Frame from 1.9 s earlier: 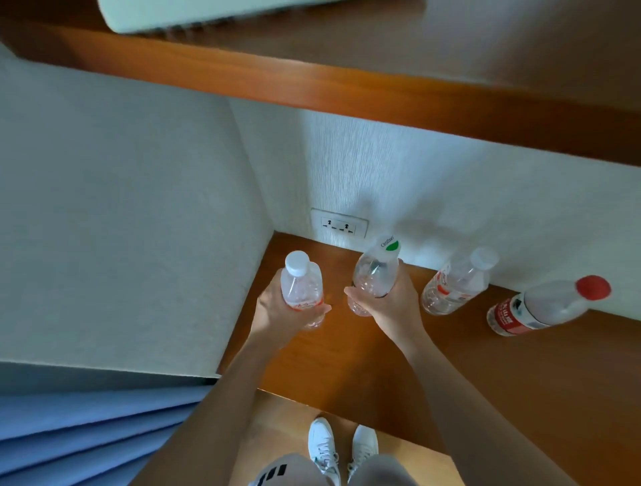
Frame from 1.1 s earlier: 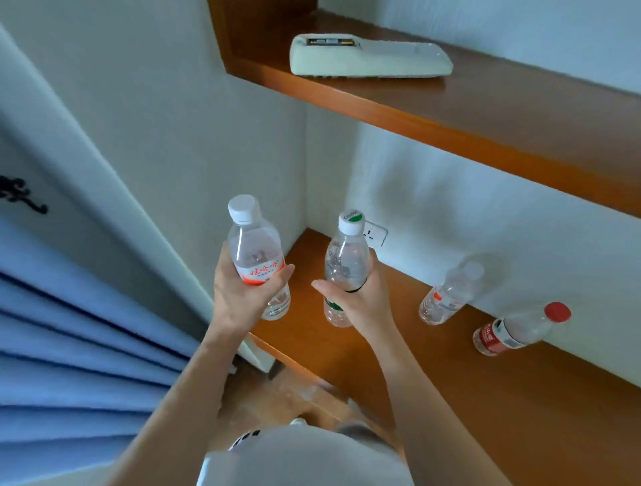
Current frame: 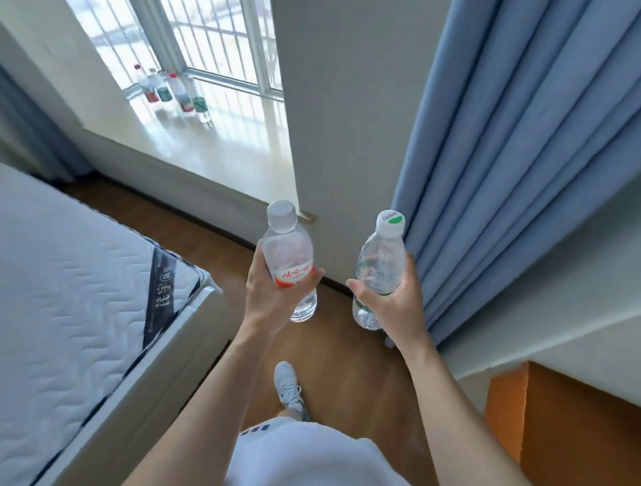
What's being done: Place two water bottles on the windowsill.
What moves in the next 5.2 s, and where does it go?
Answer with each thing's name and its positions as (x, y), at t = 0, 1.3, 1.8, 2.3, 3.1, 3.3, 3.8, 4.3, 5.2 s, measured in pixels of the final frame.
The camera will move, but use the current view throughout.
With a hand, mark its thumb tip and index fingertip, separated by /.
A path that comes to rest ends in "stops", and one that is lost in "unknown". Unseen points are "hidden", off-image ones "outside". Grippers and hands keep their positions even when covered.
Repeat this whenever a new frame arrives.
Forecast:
white-capped bottle with red and white label: (290, 264) (123, 163) (111, 111) (83, 103) outside outside (14, 52) (73, 46) (128, 99)
green-label C'estbon bottle: (379, 271) (145, 116) (130, 59) (102, 55) (13, 36) (9, 32) (16, 14) (60, 2) (109, 56)
left hand: (323, 274)/(286, 241) (135, 146)/(108, 143) (124, 93)/(96, 91) (95, 85)/(69, 85) (6, 65)/outside (3, 61)/outside (21, 45)/(0, 31) (69, 34)/(68, 33) (122, 94)/(124, 90)
right hand: (348, 284)/(377, 248) (157, 156)/(171, 139) (139, 100)/(146, 87) (115, 93)/(120, 82) (33, 68)/(42, 63) (28, 64)/(36, 58) (32, 44)/(40, 37) (81, 37)/(98, 36) (128, 91)/(143, 93)

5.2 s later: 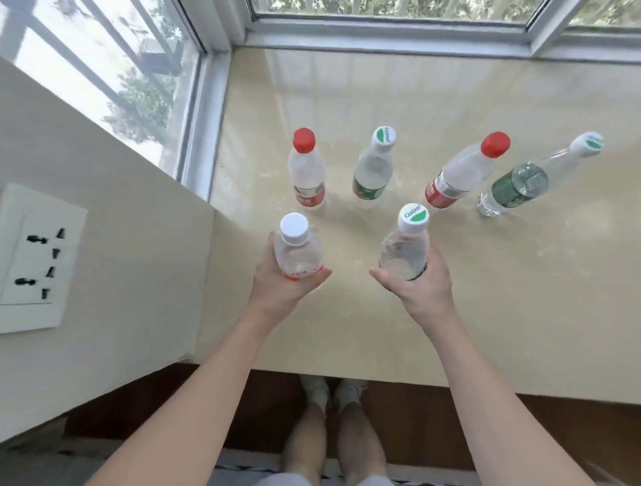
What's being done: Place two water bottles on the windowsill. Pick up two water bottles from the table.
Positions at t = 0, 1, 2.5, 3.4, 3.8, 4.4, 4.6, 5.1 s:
green-label C'estbon bottle: (405, 248) (375, 245) (380, 255) (380, 255) (380, 255) hidden hidden hidden
left hand: (326, 275)/(302, 247) (315, 275)/(301, 246) (279, 284)/(267, 244) (532, 252)/(517, 109) outside outside unknown
right hand: (370, 271)/(396, 243) (353, 269)/(370, 249) (386, 300)/(397, 260) outside outside unknown

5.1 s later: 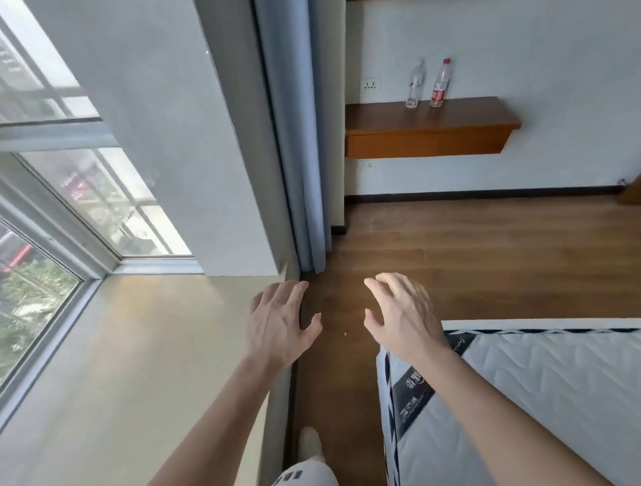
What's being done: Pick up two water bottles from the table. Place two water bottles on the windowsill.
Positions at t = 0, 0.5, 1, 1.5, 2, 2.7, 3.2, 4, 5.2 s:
white-capped bottle with red and white label: (415, 85) (415, 85) (415, 85) (415, 85) (415, 85) (415, 85) (415, 85) (416, 84) (407, 49)
red-capped bottle with red label: (441, 83) (441, 83) (441, 83) (441, 83) (441, 83) (441, 83) (441, 83) (440, 84) (430, 50)
left hand: (315, 316)/(301, 290) (334, 193)/(327, 180) (366, 148)/(363, 139) (425, 115)/(421, 108) (443, 93)/(439, 88) (438, 79)/(433, 76) (416, 92)/(408, 89) (425, 86)/(416, 82) (417, 47)/(400, 45)
right hand: (373, 315)/(373, 289) (373, 208)/(377, 193) (393, 172)/(400, 161) (448, 126)/(455, 119) (463, 108)/(468, 101) (449, 87)/(454, 82) (443, 91)/(450, 88) (432, 87)/(440, 83) (421, 50)/(427, 46)

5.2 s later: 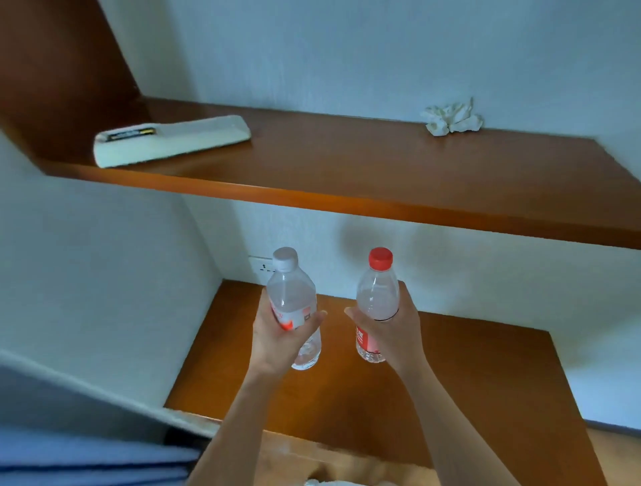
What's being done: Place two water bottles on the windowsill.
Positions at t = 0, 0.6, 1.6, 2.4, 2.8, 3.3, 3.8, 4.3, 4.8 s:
white-capped bottle with red and white label: (294, 309) outside hidden hidden hidden hidden hidden hidden hidden
red-capped bottle with red label: (377, 306) (183, 381) hidden hidden hidden hidden hidden hidden hidden
left hand: (326, 313)/(286, 278) (139, 451)/(64, 459) unknown
right hand: (347, 308)/(377, 278) (155, 423)/(160, 355) unknown

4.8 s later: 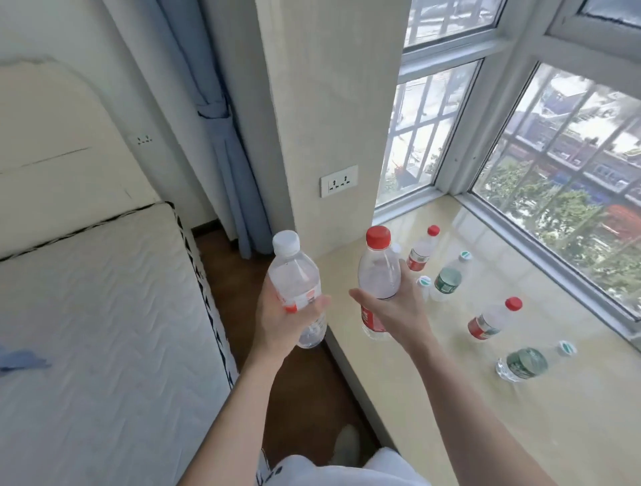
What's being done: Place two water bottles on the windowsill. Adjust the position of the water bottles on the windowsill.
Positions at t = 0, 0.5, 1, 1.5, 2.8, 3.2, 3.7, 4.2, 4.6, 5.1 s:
white-capped bottle with red and white label: (396, 251) (396, 251) (396, 251) (396, 251) (396, 251) (396, 251) (396, 251) (396, 251) (390, 268) (390, 271)
green-label C'estbon bottle: (424, 287) (424, 287) (424, 287) (424, 287) (424, 287) (424, 287) (424, 287) (424, 287) (417, 295) (418, 300)
white-capped bottle with red and white label: (297, 290) (428, 233) (510, 289) (476, 329) (459, 348) stops
red-capped bottle with red label: (378, 282) (505, 261) (576, 351) (522, 371) (503, 388) (503, 394) stops
left hand: (330, 300)/(299, 267) (435, 272)/(423, 243) (503, 337)/(487, 310) (469, 359)/(456, 339) (440, 374)/(440, 355) (440, 375)/(441, 357) (434, 374)/(438, 348) (353, 308)/(357, 289) (380, 287)/(389, 268) (380, 290)/(388, 278)
right hand: (351, 291)/(373, 269) (461, 276)/(496, 275) (521, 360)/(561, 369) (483, 377)/(513, 385) (463, 391)/(480, 399) (463, 399)/(481, 403) (463, 415)/(491, 418) (387, 353)/(411, 353) (396, 310)/(425, 311) (396, 312)/(418, 313)

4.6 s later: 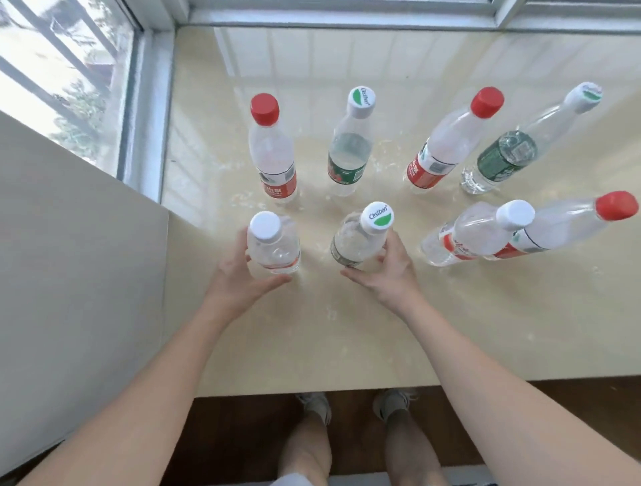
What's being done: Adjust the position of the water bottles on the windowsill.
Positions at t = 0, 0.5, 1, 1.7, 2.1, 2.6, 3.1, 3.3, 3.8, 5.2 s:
red-capped bottle with red label: (556, 226) (556, 226) (556, 226) (556, 226) (556, 226) (556, 226) (549, 226) (545, 225) (536, 228) (569, 210)
left hand: (292, 278)/(263, 234) (294, 276)/(278, 245) (293, 276)/(283, 247) (316, 327)/(283, 289) (499, 279)/(478, 234) (511, 254)/(499, 204) (499, 251)/(493, 196) (494, 254)/(491, 201) (488, 261)/(484, 205) (289, 158)/(274, 116)
right hand: (341, 273)/(366, 228) (342, 272)/(359, 239) (334, 270)/(359, 239) (498, 289)/(539, 249) (472, 257)/(488, 188) (455, 271)/(487, 216) (512, 258)/(567, 214) (511, 247)/(547, 214) (507, 258)/(541, 223) (335, 164)/(351, 118)

